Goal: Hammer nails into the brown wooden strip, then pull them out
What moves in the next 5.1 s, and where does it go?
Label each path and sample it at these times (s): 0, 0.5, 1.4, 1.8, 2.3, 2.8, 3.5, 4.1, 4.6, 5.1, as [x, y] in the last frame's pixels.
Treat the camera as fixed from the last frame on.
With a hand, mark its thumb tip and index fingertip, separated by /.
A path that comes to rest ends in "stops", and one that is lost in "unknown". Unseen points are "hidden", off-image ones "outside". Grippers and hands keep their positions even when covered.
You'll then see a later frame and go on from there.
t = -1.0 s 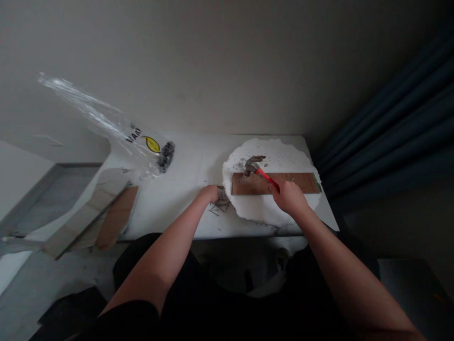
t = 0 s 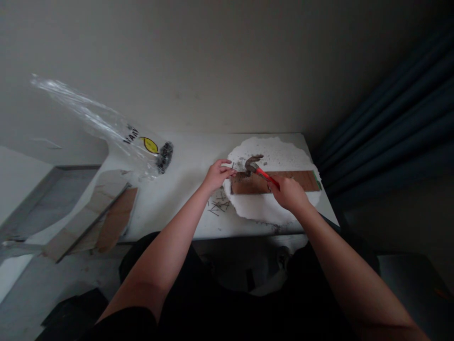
claw hammer with red and black handle: [266, 175] [265, 177] [265, 178] [265, 177] [265, 173] [264, 176] [264, 176] [262, 180] stops
small metal nail: [233, 170] [239, 176] [241, 177] [241, 176] [239, 177] [240, 177] [240, 177] [238, 178] hidden hidden
left hand: [235, 170]/[232, 165] [243, 179]/[242, 178] [244, 179]/[243, 179] [244, 179]/[244, 178] [244, 179]/[243, 178] [244, 179]/[243, 178] [243, 180]/[243, 180] [236, 179]/[239, 173] [217, 180]/[218, 176] unknown

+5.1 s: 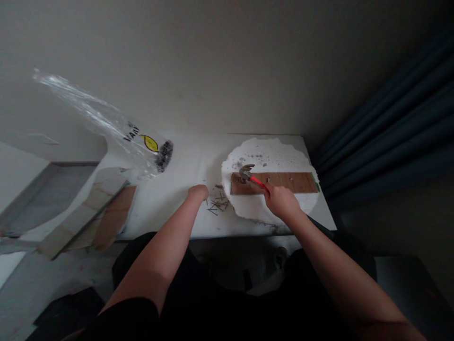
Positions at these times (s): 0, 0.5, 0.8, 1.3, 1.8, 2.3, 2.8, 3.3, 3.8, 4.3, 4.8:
claw hammer with red and black handle: [259, 183] [265, 179] [269, 178] [268, 178] [268, 178] [268, 178] [268, 178] [268, 178] [268, 178] [268, 173] [265, 174]
right hand: [266, 191]/[265, 190] [271, 187]/[270, 188] [274, 185]/[273, 187] [273, 185]/[273, 187] [273, 185]/[273, 186] [273, 186]/[273, 186] [273, 185]/[272, 186] [274, 185]/[273, 187] [273, 184]/[273, 186] [273, 183]/[271, 180] [270, 183]/[268, 180]

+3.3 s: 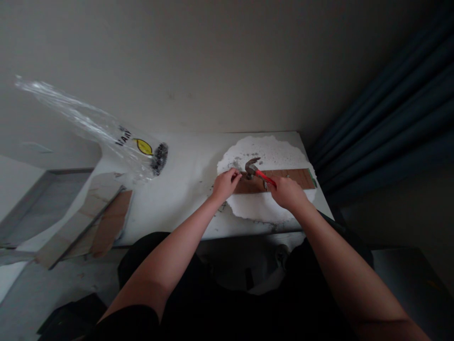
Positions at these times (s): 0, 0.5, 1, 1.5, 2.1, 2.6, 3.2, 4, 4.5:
left hand: [241, 176]/[241, 176] [241, 177]/[241, 176] [241, 177]/[242, 176] [240, 177]/[241, 176] [240, 179]/[241, 179] [216, 175]/[217, 168] [218, 199]/[216, 199] [235, 175]/[233, 174] [242, 178]/[240, 178]

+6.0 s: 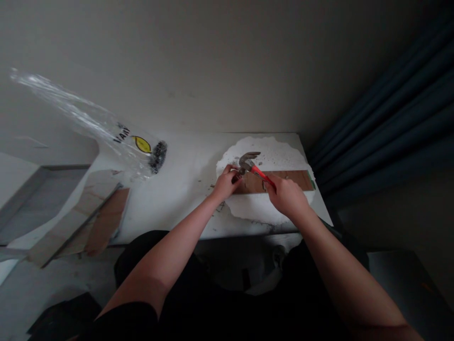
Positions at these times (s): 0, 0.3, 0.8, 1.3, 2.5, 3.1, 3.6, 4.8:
claw hammer with red and black handle: [262, 174] [260, 177] [259, 176] [261, 176] [257, 183] [271, 174] stops
small metal nail: hidden hidden hidden hidden hidden [215, 186] [215, 169] [242, 175]
left hand: [241, 180]/[240, 179] [241, 180]/[240, 180] [242, 180]/[241, 178] [241, 181]/[240, 179] [225, 199]/[222, 195] [215, 191]/[213, 191] [215, 172]/[217, 170] [243, 177]/[245, 174]
right hand: [267, 184]/[266, 181] [266, 185]/[266, 184] [265, 186]/[266, 184] [266, 186]/[266, 184] [263, 190]/[262, 190] [275, 181]/[274, 178] [275, 181]/[277, 182] [275, 182]/[276, 183]

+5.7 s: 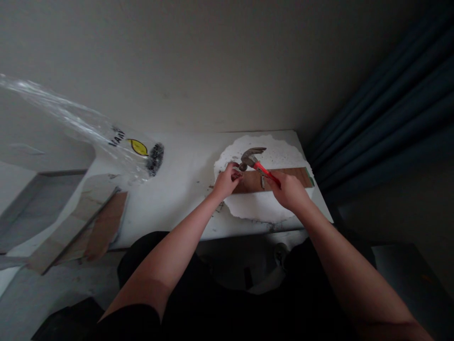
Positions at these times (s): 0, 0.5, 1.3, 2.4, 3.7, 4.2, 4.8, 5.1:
claw hammer with red and black handle: [265, 170] [262, 172] [262, 173] [260, 175] [260, 177] [282, 165] [290, 179] [293, 181]
left hand: [241, 178]/[239, 168] [242, 179]/[237, 167] [242, 179]/[238, 168] [227, 174]/[229, 165] [228, 175]/[232, 171] [246, 194]/[243, 186] [215, 185]/[210, 181] [216, 194]/[212, 188]
right hand: [269, 180]/[266, 178] [266, 182]/[266, 182] [267, 183]/[267, 182] [265, 185]/[266, 184] [265, 185]/[266, 185] [285, 171]/[287, 170] [275, 181]/[281, 170] [263, 186]/[269, 172]

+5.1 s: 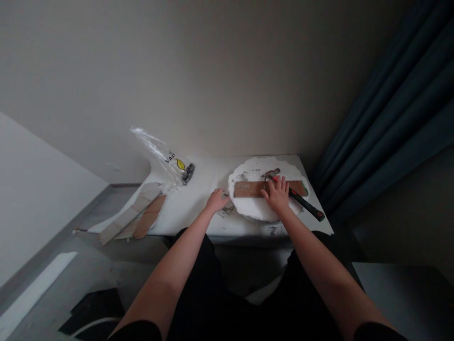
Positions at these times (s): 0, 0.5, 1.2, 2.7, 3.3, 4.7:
claw hammer with red and black handle: [287, 189] [286, 190] [281, 183] [276, 175] [278, 176] [281, 183]
left hand: [227, 198]/[225, 193] [232, 187]/[231, 181] [222, 179]/[223, 176] [229, 182]/[230, 179] [228, 183]/[229, 179] [227, 191]/[226, 186]
right hand: [263, 192]/[269, 182] [265, 180]/[266, 177] [278, 181]/[278, 179] [273, 174]/[271, 170] [276, 175]/[276, 172] [260, 170]/[258, 166]

